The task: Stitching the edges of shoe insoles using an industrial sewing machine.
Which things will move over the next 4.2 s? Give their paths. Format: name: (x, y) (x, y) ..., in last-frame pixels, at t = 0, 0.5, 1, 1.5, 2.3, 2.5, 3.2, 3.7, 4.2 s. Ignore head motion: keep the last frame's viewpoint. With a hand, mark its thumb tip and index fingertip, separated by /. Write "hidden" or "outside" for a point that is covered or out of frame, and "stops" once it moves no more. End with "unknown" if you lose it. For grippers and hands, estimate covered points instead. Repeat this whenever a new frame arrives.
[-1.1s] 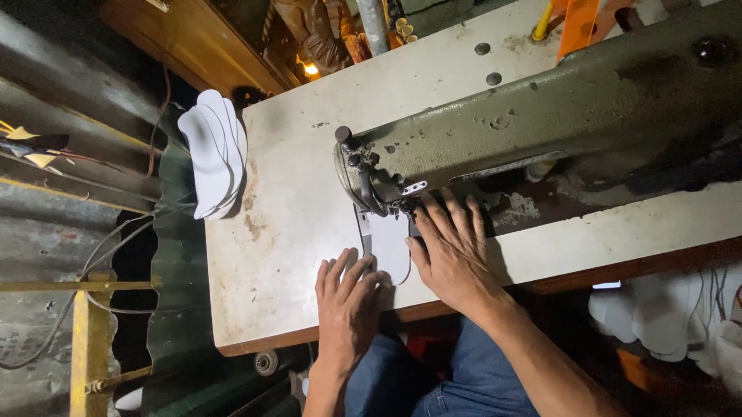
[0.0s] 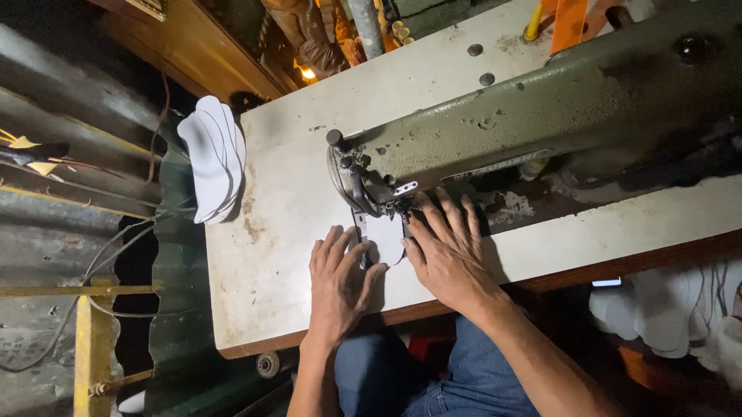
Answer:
white fabric shoe insole: (374, 205) (370, 198) (362, 193) (351, 187) (348, 185) (346, 186) (342, 186) (342, 191) (324, 200)
left hand: (381, 268)/(371, 246) (389, 259)/(372, 240) (382, 254)/(371, 235) (372, 237)/(363, 190) (376, 227)/(362, 173) (375, 226)/(359, 173) (375, 222)/(360, 175) (369, 222)/(353, 186) (346, 238)/(335, 192)
right hand: (407, 241)/(407, 217) (403, 244)/(408, 221) (396, 247)/(408, 219) (397, 239)/(409, 215) (399, 237)/(412, 214) (400, 237)/(412, 214) (399, 239)/(412, 213) (401, 238)/(414, 220) (439, 297)/(406, 250)

